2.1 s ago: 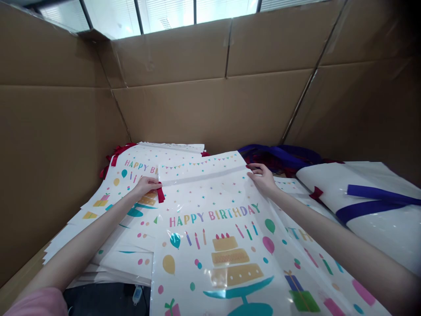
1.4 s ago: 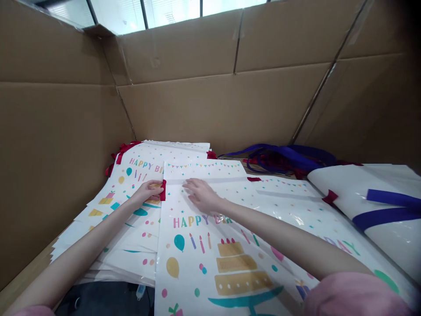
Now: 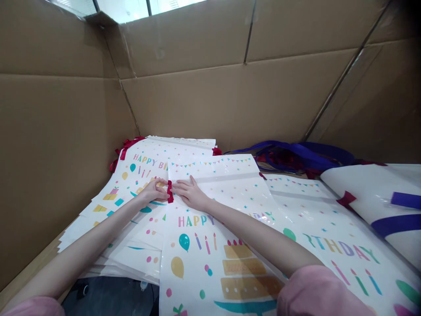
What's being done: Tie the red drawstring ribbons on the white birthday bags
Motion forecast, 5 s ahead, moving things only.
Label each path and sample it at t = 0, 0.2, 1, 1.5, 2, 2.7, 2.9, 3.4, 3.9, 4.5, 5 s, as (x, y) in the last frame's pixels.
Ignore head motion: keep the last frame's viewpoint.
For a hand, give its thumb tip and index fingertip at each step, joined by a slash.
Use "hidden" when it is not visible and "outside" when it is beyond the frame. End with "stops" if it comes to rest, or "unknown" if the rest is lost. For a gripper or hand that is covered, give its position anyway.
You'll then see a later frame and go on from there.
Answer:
left hand: (171, 196)/(167, 185) (171, 195)/(167, 183) (174, 181)/(168, 186) (174, 180)/(168, 184) (172, 185)/(168, 186) (165, 191)/(166, 181) (162, 189)/(166, 180) (165, 186)/(168, 179) (165, 188)/(167, 180) (164, 191)/(163, 183) (168, 189)/(166, 187)
right hand: (181, 195)/(171, 192) (178, 188)/(177, 191) (168, 189)/(171, 190) (166, 191)/(171, 191) (168, 190)/(171, 190) stops

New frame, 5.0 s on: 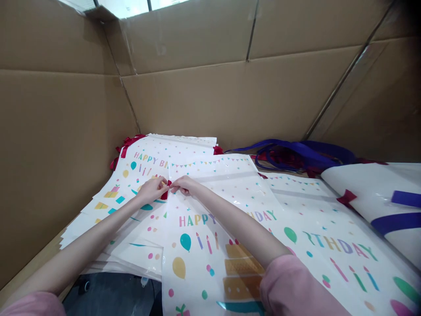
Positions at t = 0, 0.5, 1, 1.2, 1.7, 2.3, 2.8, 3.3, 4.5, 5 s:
left hand: (169, 187)/(167, 185) (172, 191)/(169, 185) (172, 181)/(167, 187) (175, 181)/(170, 187) (176, 182)/(171, 185) (177, 181)/(171, 185) (176, 184)/(172, 185) (175, 186)/(169, 180) (176, 184)/(171, 185) (176, 183)/(169, 186)

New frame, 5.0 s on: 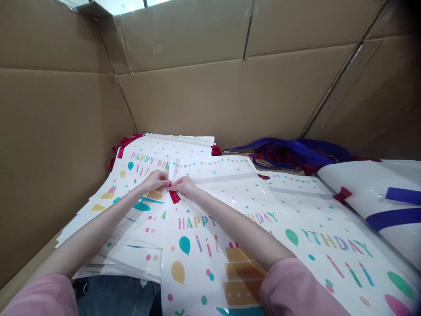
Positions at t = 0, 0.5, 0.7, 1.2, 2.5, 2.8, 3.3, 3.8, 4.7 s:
left hand: (174, 183)/(167, 186) (170, 184)/(166, 191) (172, 183)/(167, 192) (171, 186)/(165, 191) (169, 189)/(160, 191) (169, 189)/(159, 192) (168, 188)/(160, 192) (168, 188)/(159, 192) (171, 180)/(162, 184)

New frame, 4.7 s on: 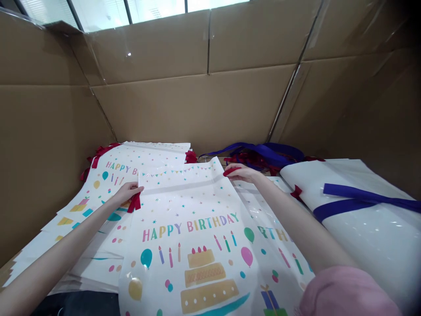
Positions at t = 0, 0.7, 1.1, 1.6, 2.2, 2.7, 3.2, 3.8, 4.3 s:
white birthday bag with red drawstring ribbon: (195, 250) (196, 251) (196, 253) (195, 256) (195, 258) (198, 259) stops
left hand: (145, 188)/(136, 193) (144, 188)/(135, 193) (139, 198)/(128, 206) (136, 204)/(133, 205) (135, 204)/(131, 204) (132, 207)/(131, 204) (129, 205)/(129, 200) (127, 206)/(128, 202) (131, 204)/(131, 199)
right hand: (225, 176)/(226, 171) (226, 179)/(228, 174) (226, 181)/(227, 176) (225, 182)/(226, 177) (226, 184)/(226, 177) (225, 184)/(227, 178) (226, 184)/(228, 178) (226, 184)/(228, 178) (178, 189)/(176, 189)

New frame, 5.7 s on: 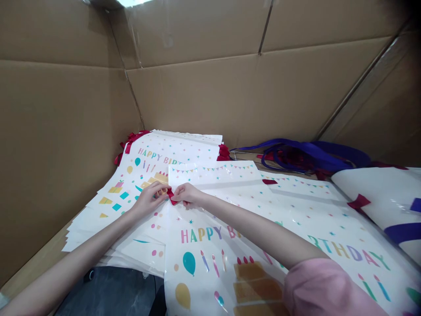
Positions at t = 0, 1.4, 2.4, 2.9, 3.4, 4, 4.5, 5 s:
left hand: (169, 194)/(172, 189) (171, 199)/(172, 193) (173, 201)/(173, 189) (173, 200)/(179, 183) (175, 201)/(179, 187) unknown
right hand: (168, 200)/(175, 199) (173, 208)/(178, 209) (173, 209)/(183, 204) (239, 169)/(241, 172) (263, 179)/(267, 180) (274, 178)/(276, 181) (278, 176)/(280, 181) (278, 176)/(280, 180)

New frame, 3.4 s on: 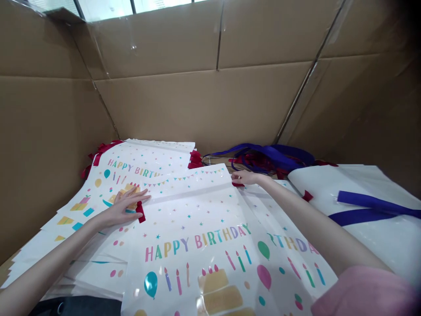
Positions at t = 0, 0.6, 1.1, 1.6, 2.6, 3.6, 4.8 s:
right hand: (231, 183)/(235, 184) (239, 181)/(242, 184) (241, 179)/(245, 183) stops

